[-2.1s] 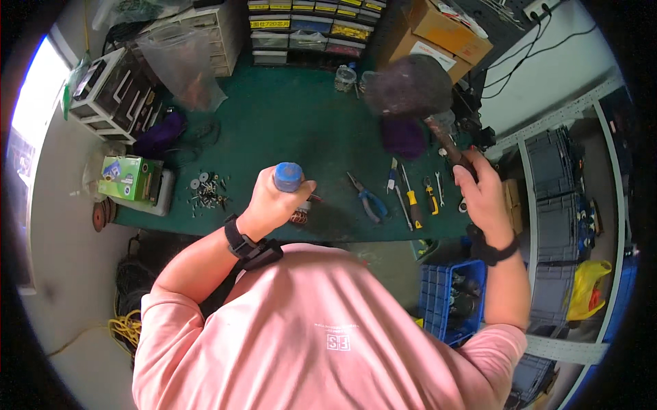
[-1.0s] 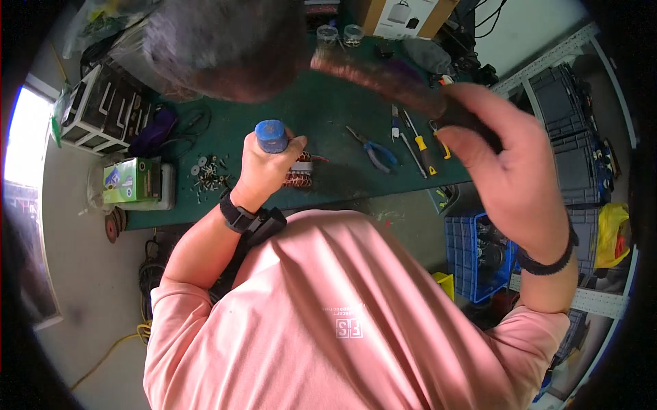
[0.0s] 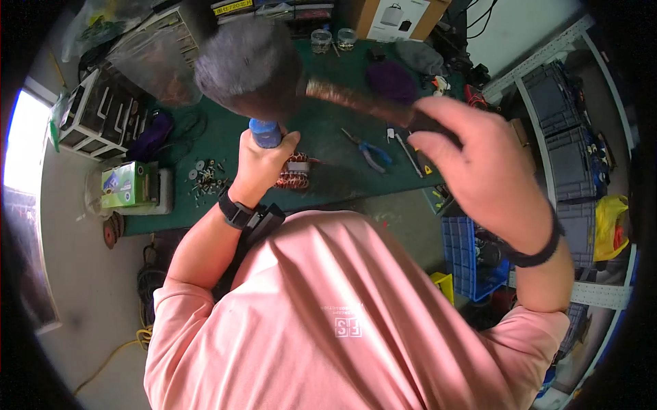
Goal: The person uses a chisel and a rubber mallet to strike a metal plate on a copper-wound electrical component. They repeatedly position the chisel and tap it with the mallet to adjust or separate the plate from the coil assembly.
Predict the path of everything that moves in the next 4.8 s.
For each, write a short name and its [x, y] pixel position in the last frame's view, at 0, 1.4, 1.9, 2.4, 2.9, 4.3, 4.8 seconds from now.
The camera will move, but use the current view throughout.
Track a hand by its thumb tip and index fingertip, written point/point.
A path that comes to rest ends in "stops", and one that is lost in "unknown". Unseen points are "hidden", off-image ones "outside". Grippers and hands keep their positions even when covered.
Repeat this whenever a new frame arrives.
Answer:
black rubber mallet: [257, 72] [300, 33] [297, 37] [294, 42] [299, 44] stops
blue-handled chisel: [267, 134] [237, 135] [242, 140] [252, 145] stops
left hand: [291, 135]/[285, 144] [271, 130]/[266, 142] [273, 136]/[269, 147] [281, 142]/[276, 151] stops
right hand: [423, 137]/[424, 111] [440, 114]/[435, 89] [434, 115]/[427, 95] [429, 121]/[425, 97] [432, 127]/[431, 112] stops

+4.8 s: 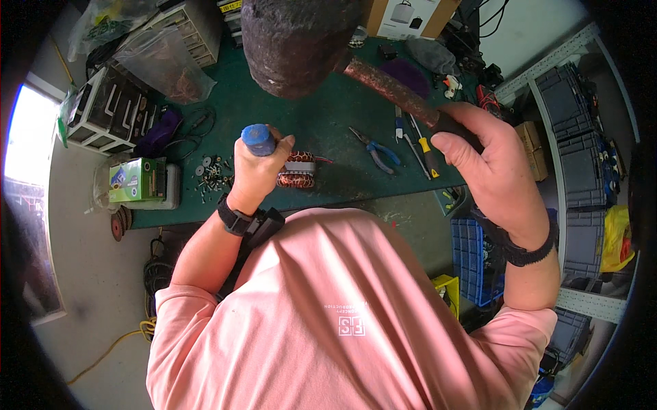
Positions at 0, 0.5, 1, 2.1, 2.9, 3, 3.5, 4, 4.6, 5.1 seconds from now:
black rubber mallet: [298, 46] [287, 51] [227, 79] [232, 74] [205, 54] [190, 52] [237, 58] [228, 38] [473, 68] [448, 107]
blue-handled chisel: [260, 141] [265, 141] [269, 139] [265, 133] [257, 126] [258, 128] [264, 121] [259, 119] [176, 153] [179, 184]
left hand: [290, 141]/[283, 149] [293, 141]/[286, 150] [296, 141]/[288, 147] [292, 134]/[286, 145] [286, 127]/[278, 139] [285, 128]/[278, 141] [289, 124]/[280, 138] [285, 120]/[277, 133] [208, 132]/[204, 149] [205, 180]/[196, 192]
right hand: [436, 135]/[437, 117] [436, 142]/[436, 121] [417, 138]/[415, 108] [414, 133]/[411, 110] [402, 122]/[404, 94] [393, 125]/[393, 99] [398, 120]/[398, 96] [417, 112]/[416, 83] [495, 150]/[493, 141] [479, 149]/[484, 141]

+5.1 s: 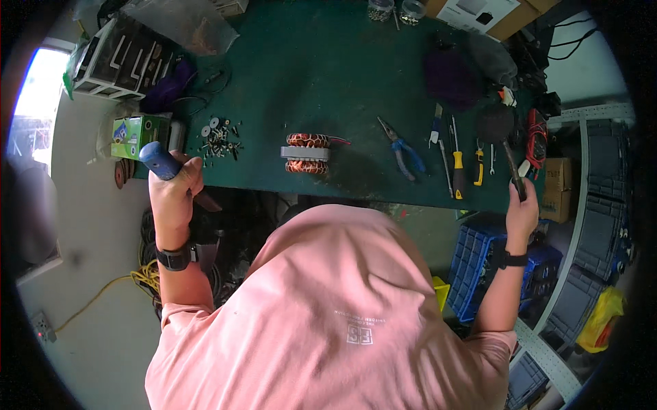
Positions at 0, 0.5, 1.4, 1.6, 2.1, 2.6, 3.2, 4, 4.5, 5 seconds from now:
black rubber mallet: [496, 125] [490, 99] [485, 104] stops
blue-handled chisel: [166, 165] [167, 177] [160, 91] [334, 70] [362, 106] [356, 116] [351, 116] stops
left hand: [195, 162]/[184, 175] [192, 175]/[183, 185] [199, 98]/[208, 115] [394, 102]/[382, 94] [282, 173]/[277, 127] [295, 172]/[292, 141] stops
right hand: [514, 184]/[522, 177] [503, 151]/[513, 145] [485, 138]/[491, 123] [359, 154]/[366, 107] [336, 138]/[337, 125] [334, 142]/[332, 131] [325, 144]/[330, 134] stops

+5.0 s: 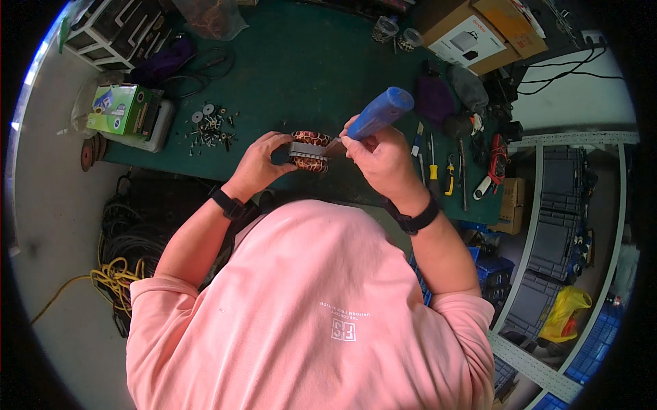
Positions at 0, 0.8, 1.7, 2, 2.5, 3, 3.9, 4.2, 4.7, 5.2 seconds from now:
blue-handled chisel: [373, 120] [367, 123] [368, 122] [367, 121] [368, 122] [385, 133] [449, 156] [447, 157] [452, 167] [446, 184]
copper-wound motor stator: [309, 151] [310, 150] [310, 151] [310, 151] [308, 151] [307, 152] [302, 154] [300, 152] [311, 134] [309, 133]
left hand: [293, 168]/[293, 139] [291, 168]/[292, 137] [291, 169]/[292, 139] [291, 169]/[292, 139] [291, 161]/[288, 140] [296, 156]/[286, 150] [292, 176]/[282, 141] [289, 172]/[278, 138] [304, 140]/[294, 117] [301, 131]/[294, 119]
right hand: [343, 140]/[348, 133] [345, 142]/[346, 133] [345, 141]/[346, 133] [343, 142]/[345, 134] [345, 142]/[346, 134] [355, 144]/[359, 137] [425, 156]/[426, 154] [428, 158]/[428, 155] [431, 165]/[431, 163] [423, 180]/[425, 177]

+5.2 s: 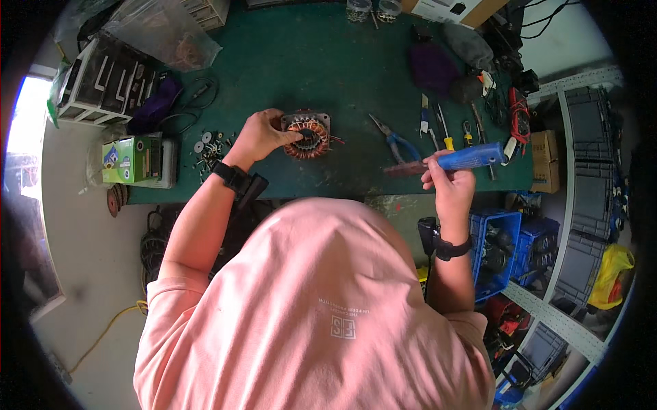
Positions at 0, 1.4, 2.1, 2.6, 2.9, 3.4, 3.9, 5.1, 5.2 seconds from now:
black rubber mallet: [466, 90] [466, 90] [466, 90] [466, 90] [466, 90] [461, 88] [505, 60] outside outside
blue-handled chisel: [457, 160] [385, 105] [359, 103] [339, 93] [314, 107] [296, 108] [322, 103] [320, 92] [322, 91]
copper-wound motor stator: [306, 135] [308, 143] [307, 142] [312, 145] stops
left hand: [296, 136]/[288, 125] [300, 163]/[286, 133] [301, 165]/[287, 132] [374, 124]/[363, 88] [358, 116]/[347, 117] [344, 119]/[327, 117] [357, 114]/[343, 117] [351, 101]/[341, 110] [352, 100]/[341, 109]
right hand: [430, 160]/[432, 156] [353, 122]/[355, 115] [336, 122]/[336, 117] [326, 125]/[325, 113] [422, 125]/[426, 112] [483, 153]/[488, 146] [519, 153]/[523, 150] [537, 210]/[551, 169] [531, 211]/[547, 173]

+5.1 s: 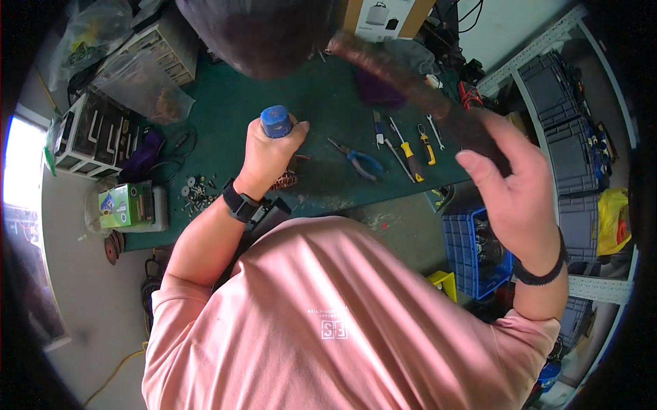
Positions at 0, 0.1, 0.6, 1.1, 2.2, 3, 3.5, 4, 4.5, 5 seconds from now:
black rubber mallet: [265, 33] [265, 29] [279, 62] [295, 47] [293, 39] [292, 44] [228, 70] [219, 57] [237, 75] [242, 51]
blue-handled chisel: [276, 123] [277, 122] [281, 122] [269, 104] [242, 129] [253, 138] [265, 133] [260, 134] [268, 131] [263, 117]
left hand: [302, 125]/[295, 134] [302, 125]/[295, 134] [307, 123]/[298, 133] [300, 111]/[290, 119] [281, 130]/[273, 138] [285, 138]/[279, 145] [293, 136]/[286, 143] [287, 132]/[281, 142] [291, 131]/[285, 139] [287, 123]/[279, 132]
right hand: [460, 156]/[465, 120] [453, 157]/[458, 123] [427, 158]/[435, 132] [435, 156]/[442, 130] [438, 140]/[443, 116] [432, 147]/[434, 124] [413, 161]/[419, 128] [419, 159]/[426, 121] [408, 159]/[414, 127] [415, 147]/[421, 120]

